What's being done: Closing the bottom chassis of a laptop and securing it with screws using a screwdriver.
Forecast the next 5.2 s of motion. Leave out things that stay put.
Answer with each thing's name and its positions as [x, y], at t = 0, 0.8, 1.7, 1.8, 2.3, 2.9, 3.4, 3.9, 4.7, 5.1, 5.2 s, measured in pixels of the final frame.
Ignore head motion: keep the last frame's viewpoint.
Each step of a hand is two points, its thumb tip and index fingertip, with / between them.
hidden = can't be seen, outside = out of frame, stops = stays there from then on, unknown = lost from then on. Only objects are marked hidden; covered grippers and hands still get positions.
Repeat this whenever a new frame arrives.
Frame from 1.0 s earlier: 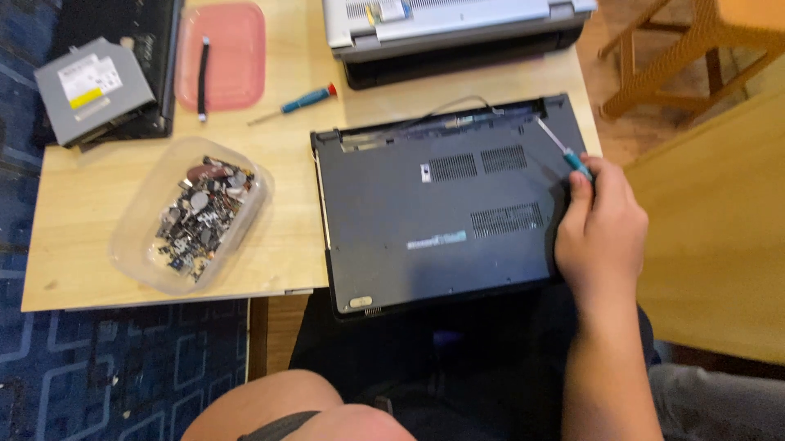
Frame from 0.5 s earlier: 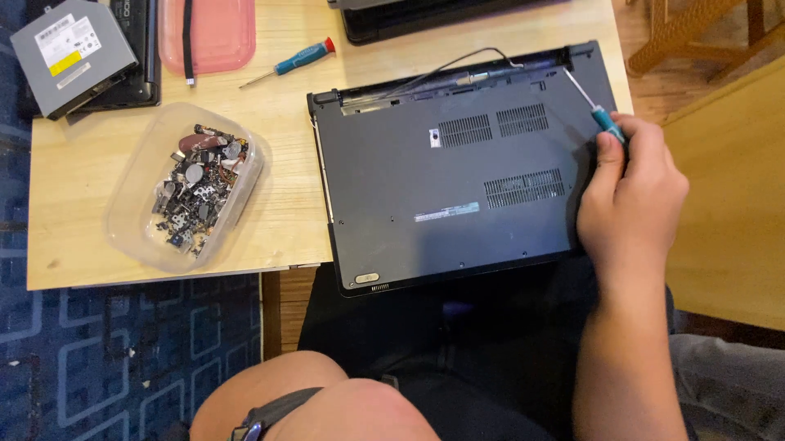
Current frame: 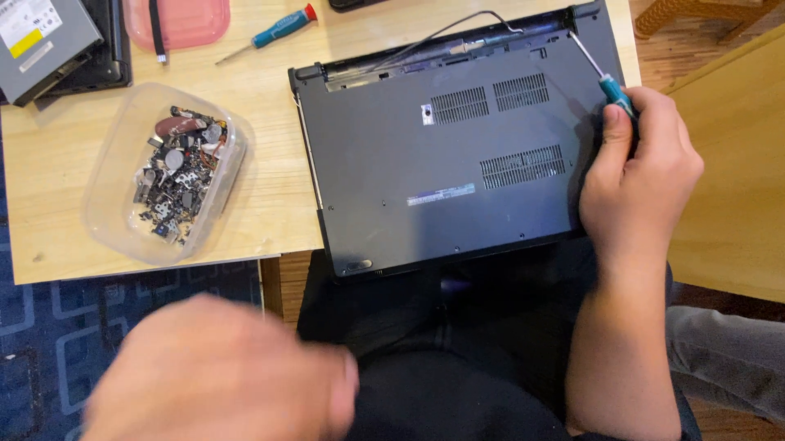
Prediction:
teal screwdriver with red cap: [611, 87] [521, 258] [717, 240] [682, 235] [477, 233] [477, 240] [477, 245] hidden hidden hidden hidden
right hand: [616, 111]/[618, 97] [518, 257]/[535, 266] [679, 234]/[684, 199] [659, 222]/[667, 187] [647, 194]/[554, 241] [456, 203]/[458, 183] [439, 242]/[452, 220] [447, 234]/[462, 210] [465, 245]/[470, 236] [452, 235]/[485, 219] [458, 246]/[468, 220]

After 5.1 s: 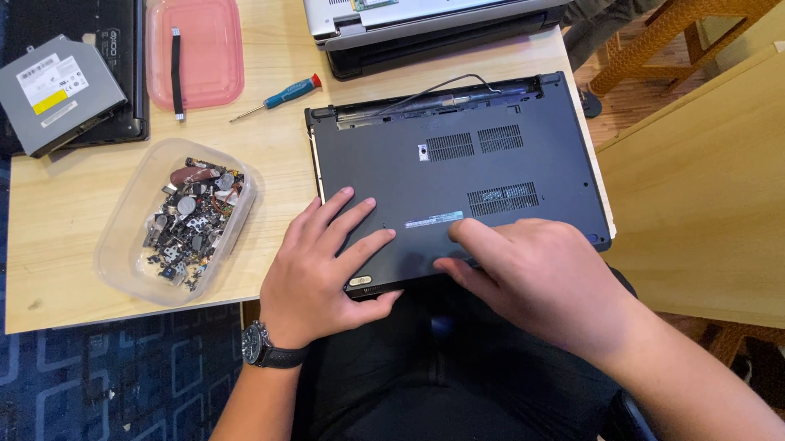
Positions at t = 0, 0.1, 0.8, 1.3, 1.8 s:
right hand: [446, 266]/[474, 251] [452, 275]/[459, 252] [461, 277]/[451, 261] [442, 276]/[467, 255] [450, 273]/[467, 266]

